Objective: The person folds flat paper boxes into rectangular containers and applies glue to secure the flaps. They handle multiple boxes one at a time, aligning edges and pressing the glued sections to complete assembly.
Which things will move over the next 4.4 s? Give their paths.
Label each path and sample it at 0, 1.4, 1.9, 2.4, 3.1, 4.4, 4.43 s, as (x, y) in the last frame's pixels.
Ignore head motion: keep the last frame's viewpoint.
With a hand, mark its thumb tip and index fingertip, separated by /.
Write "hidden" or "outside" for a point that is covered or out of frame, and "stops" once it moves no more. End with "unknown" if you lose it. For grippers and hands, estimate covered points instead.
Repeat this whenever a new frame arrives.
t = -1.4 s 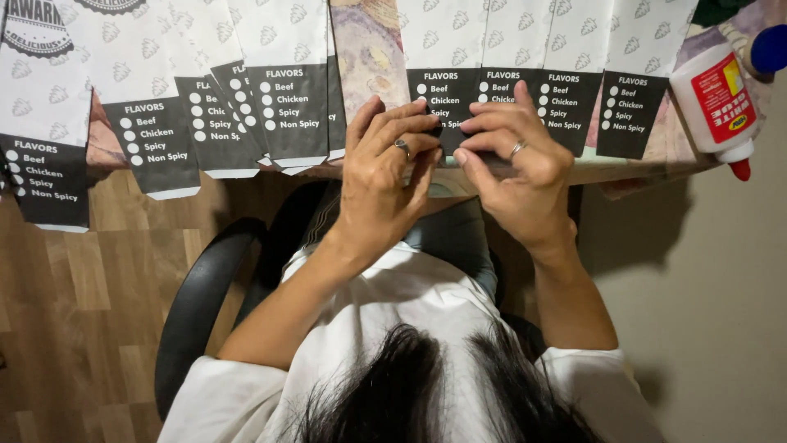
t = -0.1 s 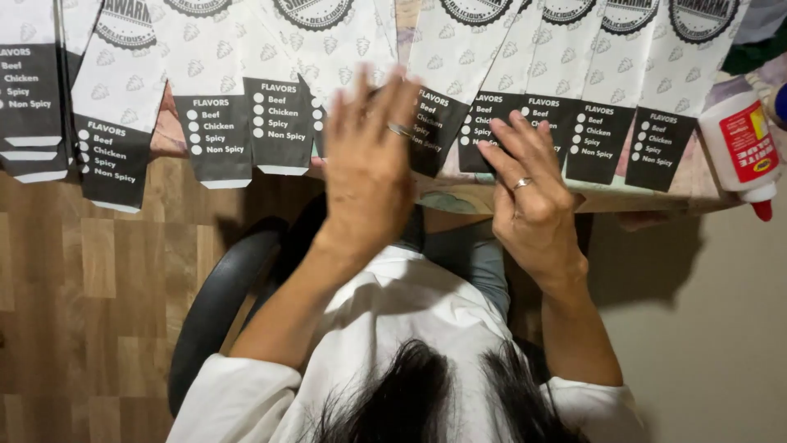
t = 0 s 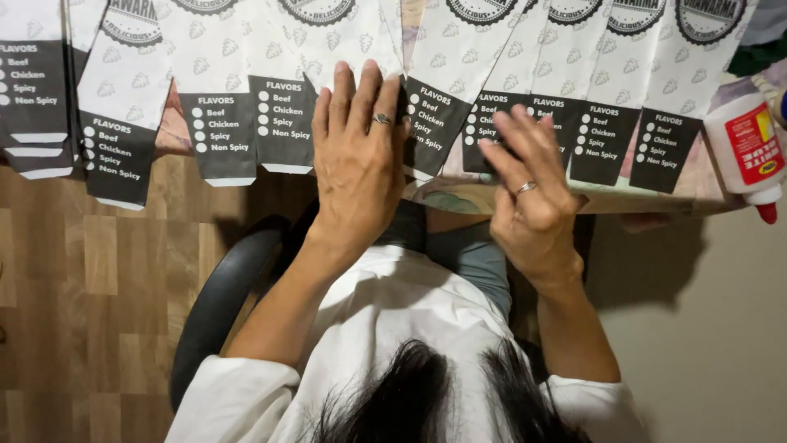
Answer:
bunch of black and white paper boxes: hidden (196, 25) (196, 25) (196, 25) (196, 25) (160, 31) (148, 28)
left hand: (397, 129)/(396, 79) (337, 141)/(368, 113) (413, 178)/(396, 144) (429, 163)/(423, 160) (414, 160)/(442, 144) (291, 123)/(282, 88) (286, 122)/(275, 86)
right hand: (504, 170)/(480, 143) (435, 177)/(447, 145) (430, 180)/(442, 152) (439, 162)/(447, 164) (514, 153)/(505, 137) (359, 169)/(347, 135) (351, 173)/(338, 136)

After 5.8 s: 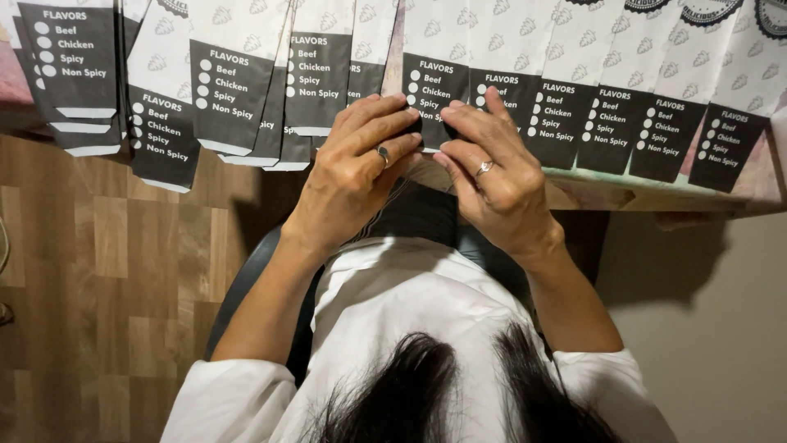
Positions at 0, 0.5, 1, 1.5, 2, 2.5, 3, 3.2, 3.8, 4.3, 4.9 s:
bunch of black and white paper boxes: (241, 28) (241, 28) (241, 28) (241, 28) (130, 29) (142, 25) (142, 25) (142, 25) (142, 25) hidden hidden
black and white paper box: (323, 18) (323, 18) (323, 18) (323, 18) (253, 19) (240, 15) (240, 15) (240, 15) (240, 15) hidden hidden
left hand: (420, 151)/(419, 137) (398, 134)/(421, 126) (408, 147)/(444, 122) (353, 111)/(368, 92) (263, 91)/(269, 59) (338, 143)/(330, 125) (333, 129)/(328, 126) (340, 121)/(328, 122) (347, 127)/(339, 112) (361, 114)/(385, 113) (741, 165)/(736, 163)
right hand: (434, 147)/(445, 147) (453, 138)/(445, 133) (491, 148)/(496, 128) (460, 139)/(459, 122) (357, 156)/(353, 106) (341, 147)/(350, 126) (353, 133)/(360, 136) (358, 126)/(363, 132) (371, 122)/(365, 119) (506, 121)/(523, 94) outside

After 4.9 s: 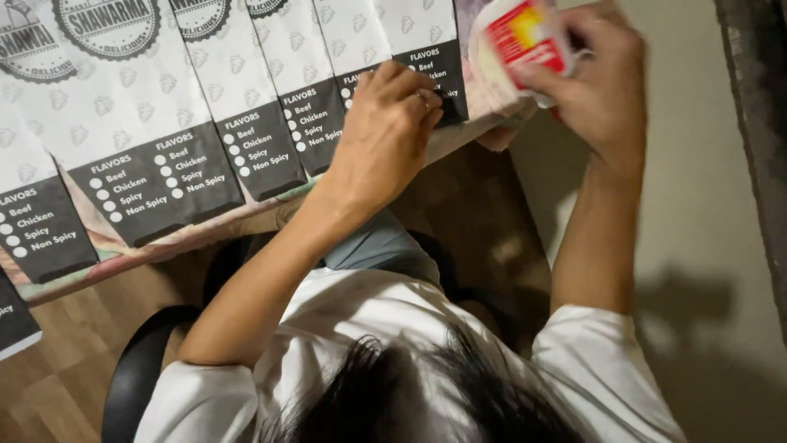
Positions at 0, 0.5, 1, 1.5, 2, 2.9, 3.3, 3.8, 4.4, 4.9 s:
white glue bottle with red cap: (523, 43) (547, 91) (526, 101) (578, 94) (519, 105) (541, 101) (561, 99) (499, 109) (493, 112) (449, 121)
black and white paper box: (421, 25) (426, 35) (426, 36) (424, 37) (425, 41) stops
black and white paper box: (357, 41) (357, 41) (357, 41) (357, 41) (357, 41) (357, 41) (357, 41) (360, 58) stops
left hand: (437, 107)/(436, 105) (438, 123)/(442, 103) (434, 143)/(439, 105) (443, 125)/(438, 108) (418, 107)/(438, 103) (412, 104)/(434, 107) (409, 107)/(428, 111) (378, 151)/(376, 126) (386, 157)/(375, 131) (354, 136)/(370, 134)
right hand: (519, 68)/(547, 33) (518, 109)/(568, 77) (501, 117)/(553, 92) (557, 108)/(606, 85) (498, 119)/(546, 92) (518, 115)/(557, 98) (543, 110)/(579, 106) (474, 128)/(521, 88) (471, 127)/(522, 93) (434, 142)/(491, 107)

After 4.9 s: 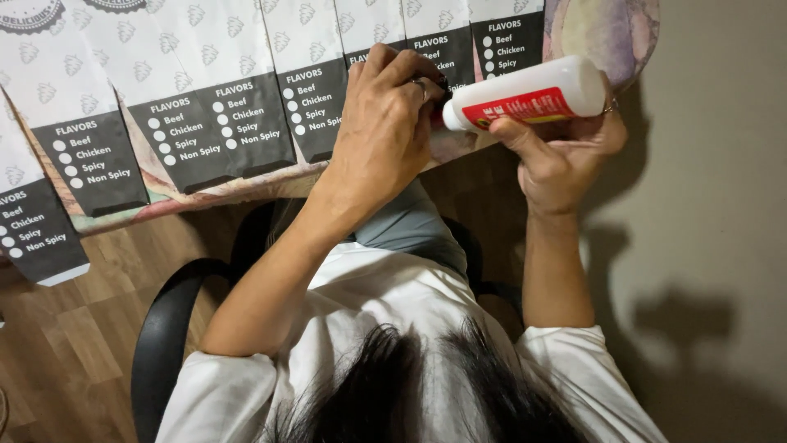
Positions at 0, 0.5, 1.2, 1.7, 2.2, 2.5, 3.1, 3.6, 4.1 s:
white glue bottle with red cap: (523, 97) (621, 92) (475, 98) (533, 97) (472, 104) (541, 96) (382, 111) (448, 106) (439, 112)
left hand: (420, 100)/(437, 101) (432, 110)/(446, 100) (373, 154)/(385, 114) (377, 133)/(381, 116) (353, 120)/(383, 119) (323, 115)/(350, 109) (304, 169)/(307, 135) (299, 153)/(311, 134) (265, 150)/(307, 127)
right hand: (503, 118)/(575, 86) (592, 106)/(629, 93) (454, 120)/(523, 66) (502, 116)/(569, 82) (453, 127)/(529, 95) (516, 118)/(589, 95) (370, 140)/(420, 78) (431, 128)/(509, 91) (418, 132)/(475, 95)

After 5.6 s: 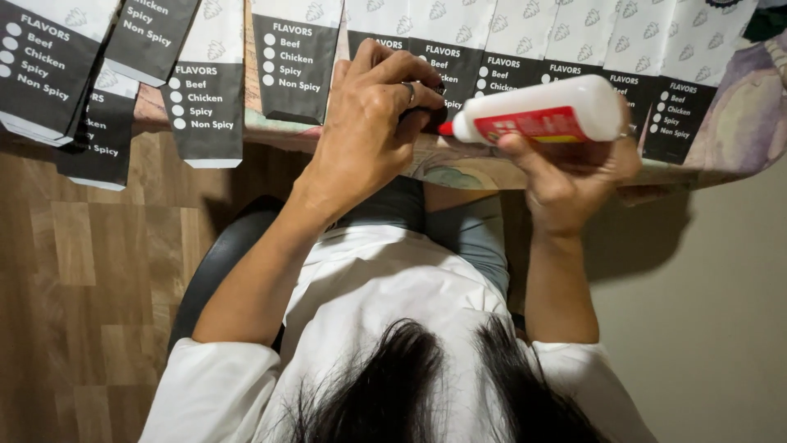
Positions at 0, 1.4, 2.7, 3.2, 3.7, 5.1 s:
white glue bottle with red cap: (539, 113) (449, 98) (523, 99) (375, 80) (330, 84) (412, 83)
black and white paper box: (298, 12) (298, 12) (298, 12) (307, 10) (308, 8) (317, 12)
left hand: (419, 114)/(441, 105) (371, 137)/(370, 95) (324, 90)/(344, 72) (269, 96)/(265, 93) (257, 121)/(265, 82) (240, 89)/(267, 77)
right hand: (511, 136)/(608, 96) (450, 128)/(529, 68) (515, 122)/(612, 99) (392, 105)/(476, 39) (358, 109)/(415, 46) (428, 103)/(505, 61)

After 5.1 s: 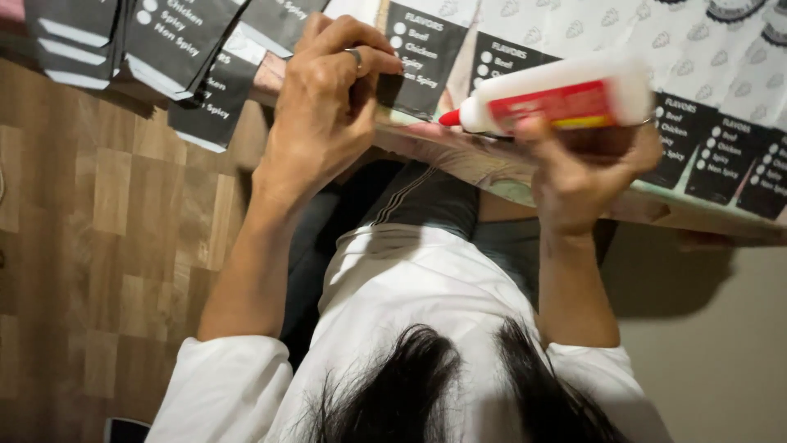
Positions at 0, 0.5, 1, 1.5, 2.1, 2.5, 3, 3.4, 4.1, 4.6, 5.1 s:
white glue bottle with red cap: (556, 100) outside outside outside stops
black and white paper box: (781, 141) (781, 141) (781, 141) outside outside outside outside outside outside outside outside
black and white paper box: (748, 96) (748, 96) (748, 96) (748, 96) (748, 96) (748, 96) (748, 96) (748, 96) (748, 96) (746, 110) (745, 114)
black and white paper box: (434, 10) outside stops
left hand: (368, 77)/(401, 69) (437, 68)/(478, 50) outside (781, 208)/outside (778, 196)/(781, 207) (786, 189)/outside (776, 203)/outside (767, 197)/outside (713, 222)/outside (716, 195)/(740, 186) (730, 193)/(713, 195)
right hand: (538, 118)/(633, 90) outside unknown

